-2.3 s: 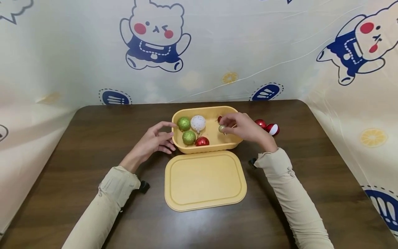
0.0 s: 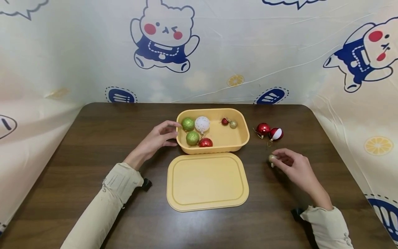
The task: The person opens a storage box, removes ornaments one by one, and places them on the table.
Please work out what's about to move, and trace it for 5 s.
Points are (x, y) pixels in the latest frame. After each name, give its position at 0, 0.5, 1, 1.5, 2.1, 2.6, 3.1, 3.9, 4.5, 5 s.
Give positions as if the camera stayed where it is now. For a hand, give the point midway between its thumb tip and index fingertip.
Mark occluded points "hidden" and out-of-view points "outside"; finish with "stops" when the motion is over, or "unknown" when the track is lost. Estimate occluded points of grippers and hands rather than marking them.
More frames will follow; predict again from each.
small gold ball ornament: (272, 159) (270, 163) (266, 165) stops
shiny red ball ornament: (205, 143) (205, 143) (205, 143) (205, 143) (205, 143) (205, 143) (205, 143) (206, 144) (206, 144) (218, 136)
right hand: (266, 158) (263, 163) (265, 161) (265, 157) (251, 144) (223, 133) (203, 136) (199, 142) (199, 142) (211, 133)

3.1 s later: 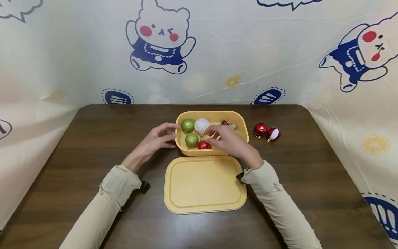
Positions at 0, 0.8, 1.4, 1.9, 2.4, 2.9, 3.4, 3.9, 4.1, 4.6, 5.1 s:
shiny red ball ornament: (205, 145) (204, 145) (204, 145) (215, 137) (228, 130) (236, 127) (246, 126) (265, 124) (267, 125) (280, 127) (290, 132)
right hand: (200, 137) (196, 143) (197, 143) (209, 134) (222, 127) (228, 124) (240, 120) (257, 118) (259, 122) (274, 123) (283, 128)

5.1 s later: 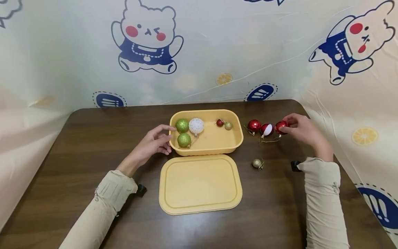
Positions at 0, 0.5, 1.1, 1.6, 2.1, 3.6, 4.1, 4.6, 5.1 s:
right hand: (275, 124) (273, 127) (271, 126) (272, 125) (272, 122) (231, 114) (207, 116) (194, 120) (188, 123)

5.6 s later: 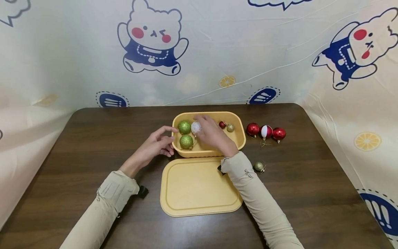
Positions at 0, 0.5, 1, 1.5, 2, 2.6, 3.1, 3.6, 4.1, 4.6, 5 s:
white speckled ball ornament: (198, 127) (198, 127) (202, 126) (206, 123) (211, 120) (217, 117) (218, 115) (223, 115) (235, 122) (246, 125) (256, 124)
right hand: (189, 126) (191, 127) (193, 125) (198, 123) (203, 120) (208, 116) (210, 113) (215, 113) (227, 121) (238, 124) (248, 123)

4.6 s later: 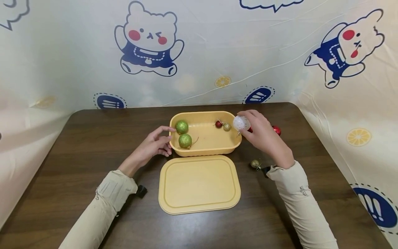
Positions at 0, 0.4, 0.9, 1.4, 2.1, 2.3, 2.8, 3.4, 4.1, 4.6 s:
white speckled ball ornament: (241, 123) (250, 123) (256, 123) (270, 123) (289, 128) (290, 130) (286, 137) stops
right hand: (233, 123) (243, 122) (248, 122) (264, 123) (283, 125) (284, 128) (280, 135) (279, 133) (280, 128) (274, 124)

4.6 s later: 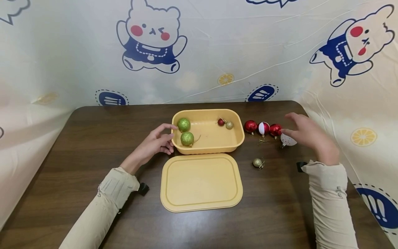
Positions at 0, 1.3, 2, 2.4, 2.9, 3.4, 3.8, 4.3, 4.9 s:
green glitter ball ornament: (187, 138) (187, 138) (187, 138) (187, 138) (187, 138) (188, 140) (188, 140) (189, 140) (194, 133)
right hand: (278, 123) (208, 127) (182, 134) (180, 137) (179, 137) (180, 139) (180, 139) (180, 139) (186, 132)

